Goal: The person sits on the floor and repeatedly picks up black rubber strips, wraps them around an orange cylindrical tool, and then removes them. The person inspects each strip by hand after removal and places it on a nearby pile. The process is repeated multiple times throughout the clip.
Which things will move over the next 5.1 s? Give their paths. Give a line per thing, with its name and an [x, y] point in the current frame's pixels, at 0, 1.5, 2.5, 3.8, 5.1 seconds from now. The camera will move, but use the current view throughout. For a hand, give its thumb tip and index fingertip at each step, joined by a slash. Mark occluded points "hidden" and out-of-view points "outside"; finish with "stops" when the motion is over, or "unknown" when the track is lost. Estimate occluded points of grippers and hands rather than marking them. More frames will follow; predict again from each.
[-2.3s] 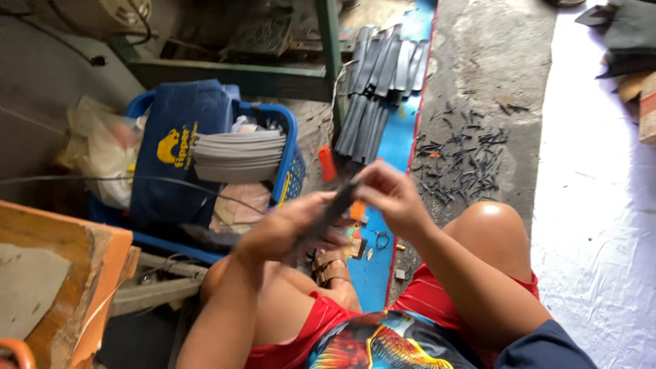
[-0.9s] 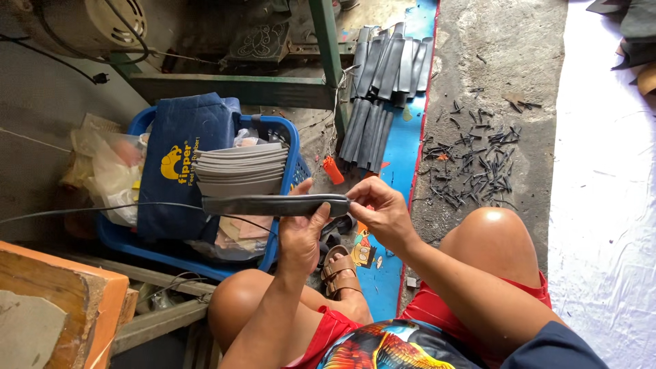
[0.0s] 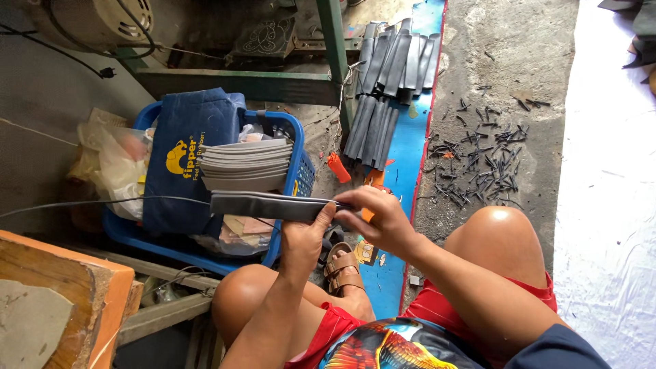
flat black rubber strip: [275, 207] [332, 206] [339, 216] [322, 216] [292, 205]
left hand: [333, 204]/[328, 202] [341, 210]/[338, 205] [338, 210]/[335, 217] [306, 196]/[305, 196] [310, 195]/[309, 188]
right hand: [341, 213]/[336, 195] [341, 210]/[344, 207] [342, 211]/[343, 213] [331, 227]/[335, 223] [339, 217]/[333, 213]

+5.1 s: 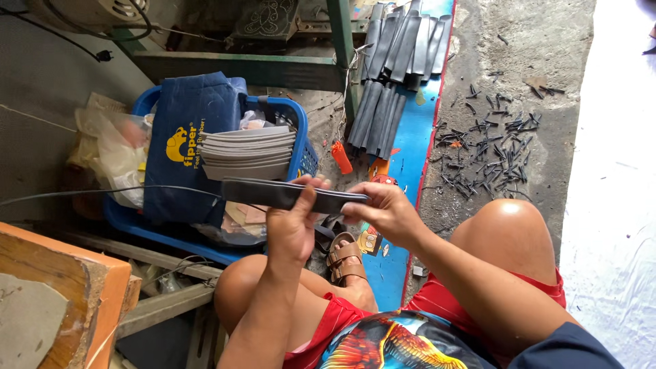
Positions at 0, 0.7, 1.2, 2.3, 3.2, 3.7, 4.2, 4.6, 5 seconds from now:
flat black rubber strip: [294, 197] [339, 188] [489, 254] [485, 225] [486, 235] [476, 232] [491, 233] [491, 240] [481, 233]
left hand: [313, 186]/[312, 179] [296, 185]/[294, 178] [419, 239]/[417, 237] [440, 228]/[429, 233] [445, 235]/[437, 237] [438, 228]/[430, 229] [435, 222]/[433, 226] [427, 231]/[423, 239] [416, 223]/[412, 228]
right hand: [343, 209]/[337, 205] [399, 182]/[392, 178] [547, 269]/[537, 249] [534, 232]/[531, 224] [529, 238]/[554, 264] [527, 238]/[537, 246] [563, 241]/[560, 241] [573, 240]/[583, 241] [557, 238]/[565, 239]

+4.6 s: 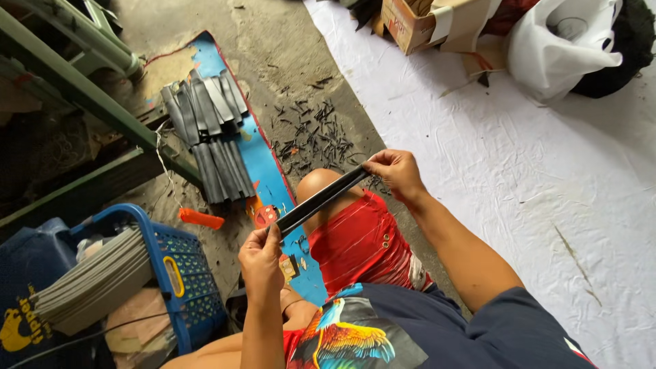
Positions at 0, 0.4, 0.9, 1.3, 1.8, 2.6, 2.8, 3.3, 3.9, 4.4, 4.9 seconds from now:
left hand: [276, 226]/[279, 234] [271, 228]/[274, 233] [278, 224]/[279, 231] [275, 225]/[274, 230] [275, 226]/[276, 229] [298, 223]/[298, 230] [298, 223]/[299, 230] [270, 227]/[273, 229] [270, 225]/[275, 230] [283, 225]/[285, 234] [286, 225]/[281, 236]
right hand: [363, 164]/[368, 161] [358, 169]/[363, 167] [367, 153]/[360, 165] [343, 177]/[345, 170] [351, 170]/[354, 165] [347, 181]/[353, 182] [348, 185]/[353, 186] [362, 176]/[368, 176] [347, 177]/[351, 183] [353, 174]/[356, 181] [353, 176]/[357, 178]

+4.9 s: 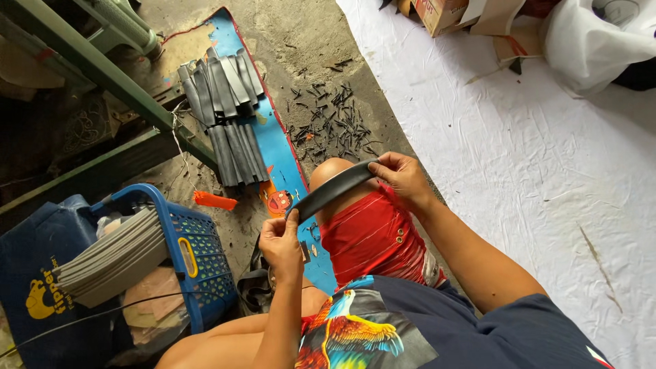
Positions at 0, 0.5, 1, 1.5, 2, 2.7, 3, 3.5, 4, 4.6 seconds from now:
flat black rubber strip: [333, 188] [337, 183] [337, 188] [332, 187] [328, 186] [325, 179] [226, 191] [162, 215] [184, 215] [116, 222]
left hand: [296, 210]/[291, 220] [311, 209]/[309, 218] [286, 214]/[290, 217] [294, 205]/[293, 211] [282, 206]/[287, 212] [267, 201]/[274, 207] [211, 204]/[176, 175] [130, 198]/[128, 199] [141, 185]/[139, 185] [66, 203]/[70, 202]
right hand: [367, 163]/[371, 165] [362, 176]/[366, 171] [383, 155]/[381, 158] [373, 168]/[376, 171] [378, 157]/[375, 163] [367, 150]/[366, 151] [281, 174]/[276, 170] [173, 229]/[168, 225] [167, 212]/[169, 218] [168, 230]/[172, 237]

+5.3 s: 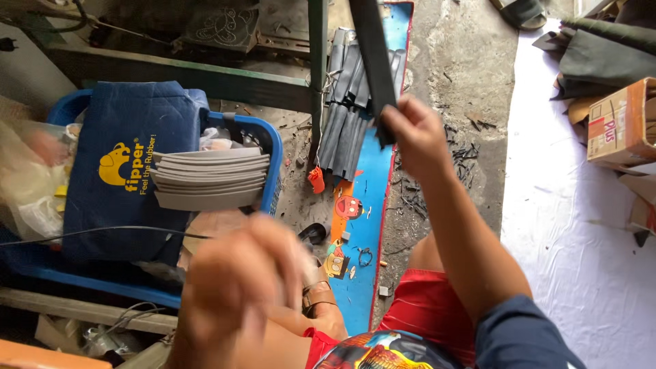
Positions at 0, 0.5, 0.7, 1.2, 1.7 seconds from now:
narrow black rubber strip: hidden hidden [344, 125] [342, 115] [357, 141]
left hand: [318, 278]/[310, 244] [324, 344]/[313, 334] unknown
right hand: [381, 115]/[377, 114] [351, 115]/[359, 121] [326, 147]/[335, 148] [340, 143]/[350, 134] [343, 150]/[345, 139]

